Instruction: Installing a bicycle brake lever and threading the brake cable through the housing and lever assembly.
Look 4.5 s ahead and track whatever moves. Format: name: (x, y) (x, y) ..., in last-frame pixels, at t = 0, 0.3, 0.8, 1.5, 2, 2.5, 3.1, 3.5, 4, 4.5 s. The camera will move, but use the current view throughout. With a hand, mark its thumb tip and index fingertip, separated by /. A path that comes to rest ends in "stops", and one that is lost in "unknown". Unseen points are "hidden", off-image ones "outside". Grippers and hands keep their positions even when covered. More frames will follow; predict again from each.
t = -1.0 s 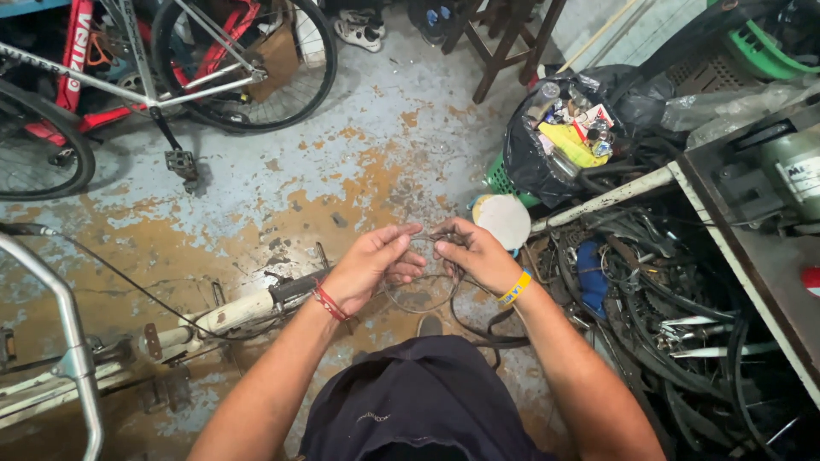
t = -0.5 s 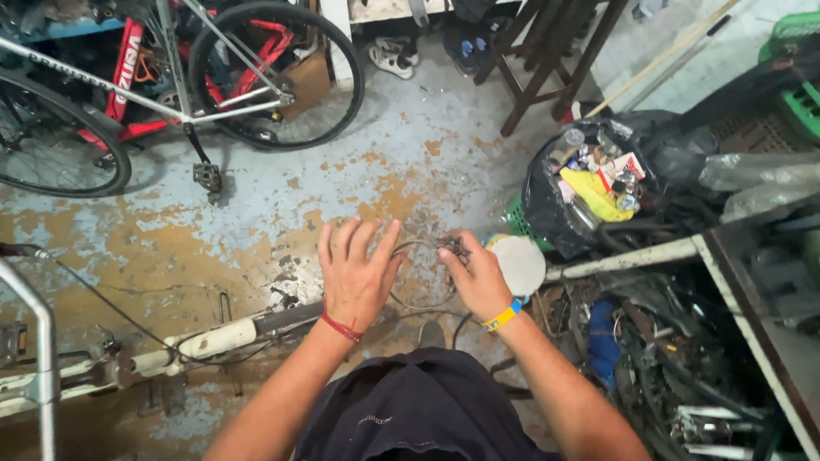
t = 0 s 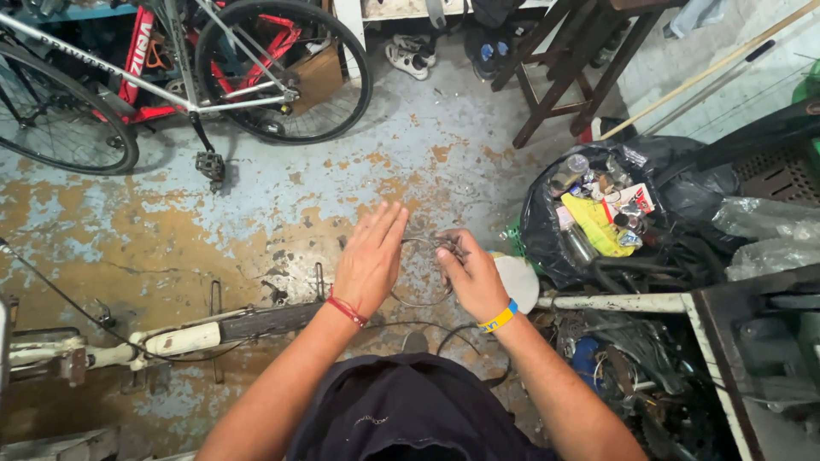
coiled metal brake cable: (420, 271) (465, 264) (480, 262) (698, 279) (671, 365) (733, 452) outside outside hidden hidden
left hand: (398, 244)/(407, 213) (453, 244)/(457, 247) (419, 216)/(444, 239) (548, 305)/(549, 293) (659, 394)/(658, 366) (566, 453)/(558, 440) outside outside outside outside
right hand: (445, 252)/(439, 240) (495, 242)/(490, 231) (513, 252)/(512, 244) (737, 308)/(736, 310) (687, 400)/(696, 391) outside outside outside outside/(779, 445) outside

